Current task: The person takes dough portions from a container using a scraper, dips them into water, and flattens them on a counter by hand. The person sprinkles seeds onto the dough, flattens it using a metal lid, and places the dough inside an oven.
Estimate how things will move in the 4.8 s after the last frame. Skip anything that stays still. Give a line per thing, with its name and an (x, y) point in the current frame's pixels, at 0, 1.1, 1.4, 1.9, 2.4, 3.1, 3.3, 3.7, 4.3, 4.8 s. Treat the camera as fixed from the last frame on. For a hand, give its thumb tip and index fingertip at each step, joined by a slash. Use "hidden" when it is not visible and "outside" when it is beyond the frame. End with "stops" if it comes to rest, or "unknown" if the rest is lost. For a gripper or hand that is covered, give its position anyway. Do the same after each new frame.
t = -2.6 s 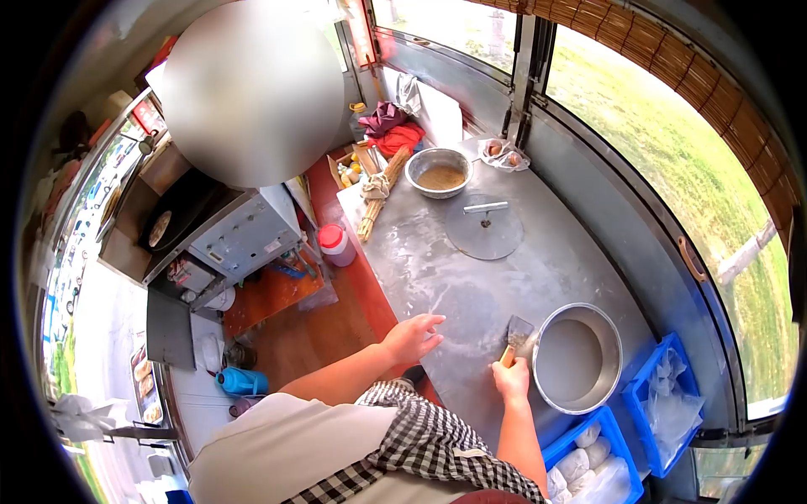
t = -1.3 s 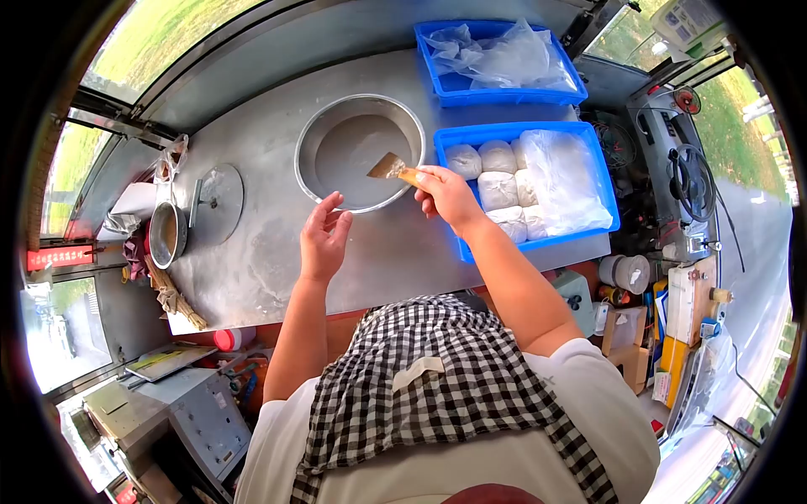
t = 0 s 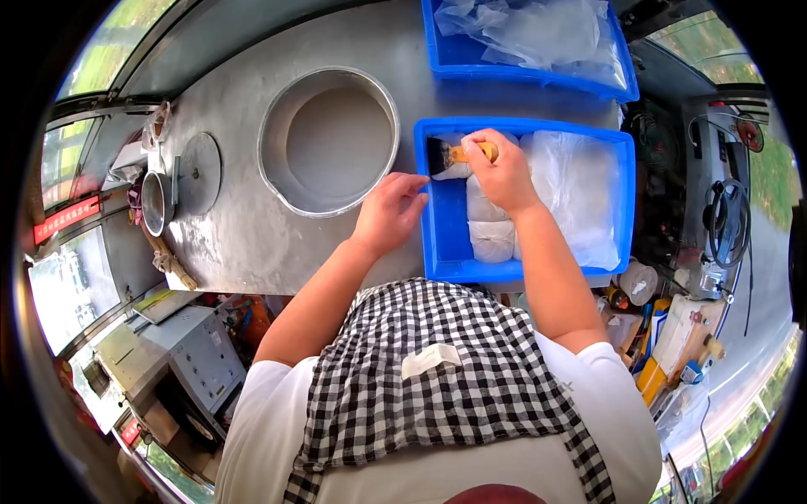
metal scraper with wooden handle: (456, 154) (456, 150) (467, 143) (507, 157) (496, 154) (491, 149) stops
white dough portion: (454, 166) (454, 166) (459, 158) (454, 149) stops
left hand: (424, 199)/(425, 182) (455, 186)/(459, 175) (455, 189)/(458, 176) (457, 189)/(471, 163) (462, 181)/(466, 161) stops
right hand: (467, 148)/(467, 147) (453, 156)/(455, 147) (472, 141)/(473, 147) (516, 166)/(520, 154) (507, 160)/(509, 147) (507, 150)/(507, 139) (503, 151)/(505, 143) (499, 147)/(502, 140) (497, 143)/(501, 137) (497, 141)/(502, 135)

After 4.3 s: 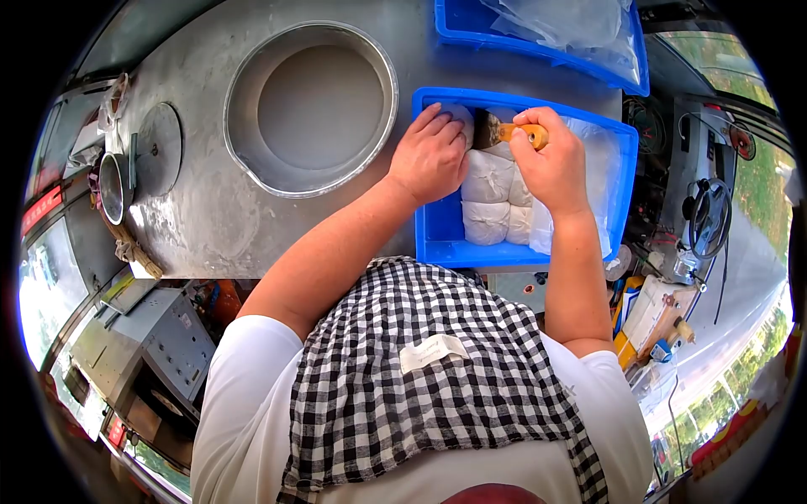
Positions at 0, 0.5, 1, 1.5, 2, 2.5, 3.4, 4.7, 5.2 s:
metal scraper with wooden handle: (503, 131) (503, 128) (518, 133) (500, 141) (431, 128) (382, 88) (345, 95) (244, 176) (236, 205)
white dough portion: (458, 122) (457, 123) (461, 125) (459, 130) (370, 108) (281, 117) (309, 111) (219, 203) (218, 204)
left hand: (462, 155)/(462, 136) (463, 154)/(463, 137) (463, 156)/(465, 140) (469, 161)/(474, 130) (398, 131)/(351, 85) (280, 116)/(274, 96) (287, 97)/(281, 94) (209, 198)/(190, 182) (230, 220)/(214, 194)
right hand: (517, 129)/(521, 122) (514, 124)/(519, 118) (542, 131)/(542, 127) (525, 145)/(517, 139) (457, 142)/(455, 125) (390, 88)/(396, 83) (338, 82)/(347, 82) (228, 204)/(237, 190) (225, 240)/(231, 222)

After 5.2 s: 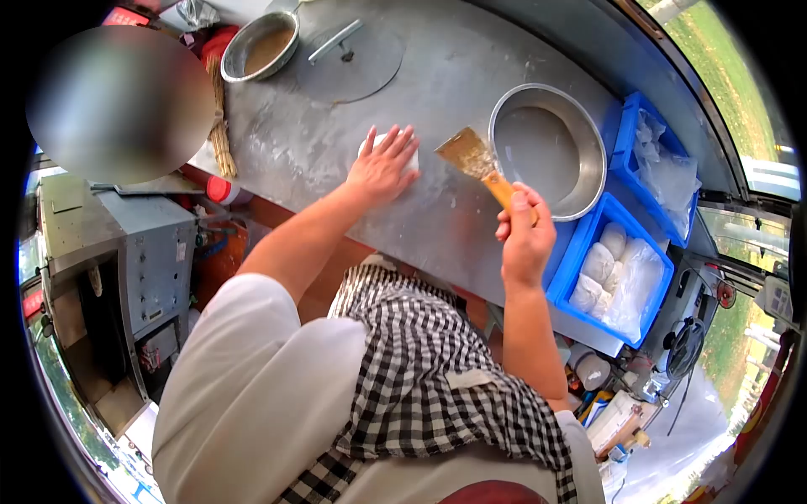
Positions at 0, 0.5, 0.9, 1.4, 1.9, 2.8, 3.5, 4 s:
metal scraper with wooden handle: (488, 174) (466, 175) stops
white dough portion: (392, 156) (397, 171) stops
left hand: (411, 178)/(413, 144) (410, 216)/(427, 182) (341, 148)/(338, 120) (339, 150)/(336, 120) unknown
right hand: (518, 194)/(512, 186) (464, 215)/(486, 197) (370, 168)/(387, 135) (343, 177)/(362, 142) (369, 119)/(362, 128) (479, 92)/(474, 93) (532, 148)/(542, 145) (525, 158)/(530, 157)

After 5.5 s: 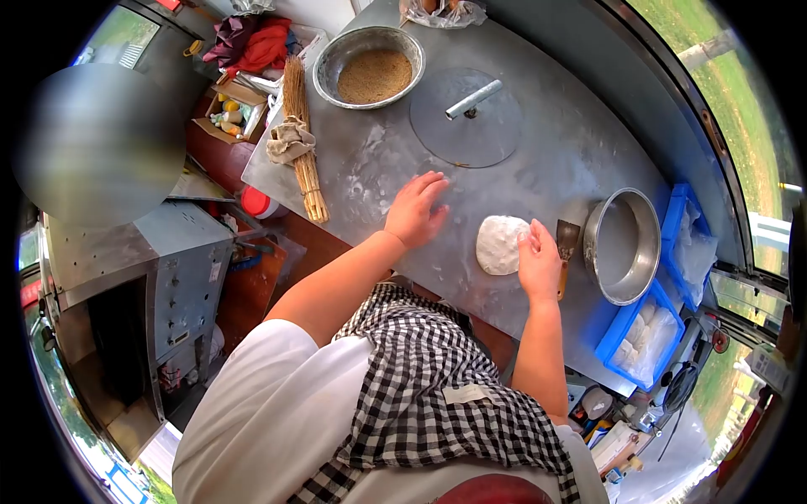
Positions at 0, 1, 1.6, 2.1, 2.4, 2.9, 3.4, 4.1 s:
left hand: (443, 208)/(445, 183) (396, 194)/(392, 175) (394, 194)/(391, 173) (398, 191)/(395, 174) (399, 193)/(397, 175) (400, 192)/(398, 176) (525, 258)/(537, 229) (512, 283)/(532, 252)
right hand: (522, 236)/(534, 221) (439, 114)/(430, 116) (358, 56)/(351, 67) (520, 214)/(503, 218) (543, 233)/(529, 232) (548, 236)/(523, 230) (589, 264)/(563, 253) (584, 272)/(562, 263)

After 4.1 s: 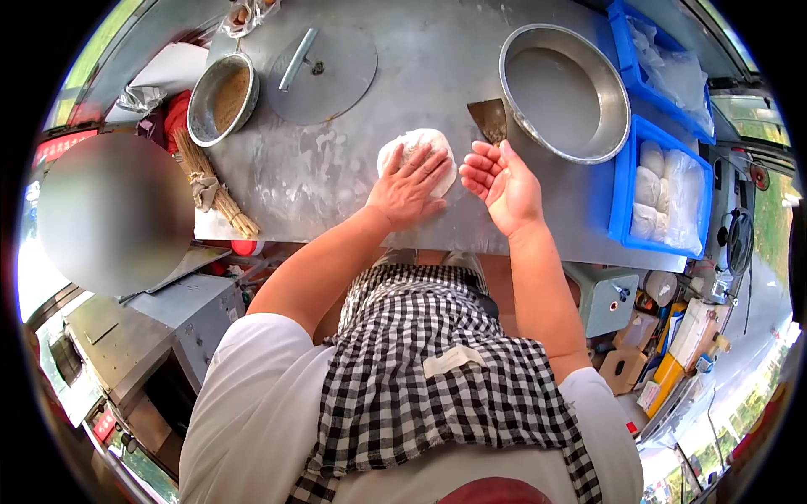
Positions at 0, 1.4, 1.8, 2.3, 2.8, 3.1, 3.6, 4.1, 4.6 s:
metal scraper with wooden handle: (493, 131) (493, 131) (493, 131) (493, 131) (493, 131) (511, 136) (523, 138) stops
flat round metal lid with bar handle: (322, 73) (322, 73) (322, 73) (322, 73) (322, 73) (321, 73) (319, 91) (411, 152) (414, 164)
left hand: (445, 197)/(448, 153) (362, 196)/(351, 164) (355, 194)/(345, 165) (355, 193)/(345, 166) (294, 132)/(269, 115) (294, 78)/(272, 70) (301, 79)/(293, 85) (395, 166)/(386, 155) (363, 144)/(368, 144)
right hand: (507, 142)/(475, 147) (456, 115)/(444, 115) (544, 109)/(550, 100) (444, 126)/(442, 121) (424, 142)/(419, 137) (485, 164)/(496, 144) (505, 167)/(521, 147) (489, 157)/(501, 136) (457, 160)/(461, 134)

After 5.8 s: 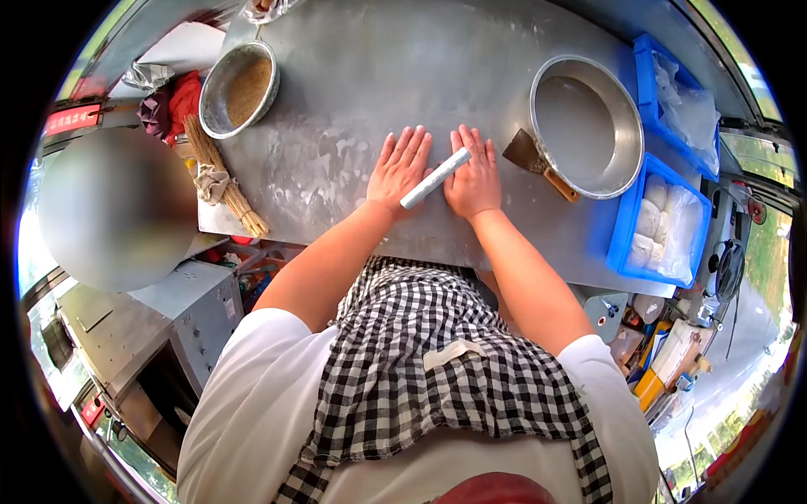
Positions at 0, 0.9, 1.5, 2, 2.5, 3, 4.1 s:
left hand: (428, 171)/(426, 136) (431, 158)/(427, 125) (436, 184)/(436, 146) stops

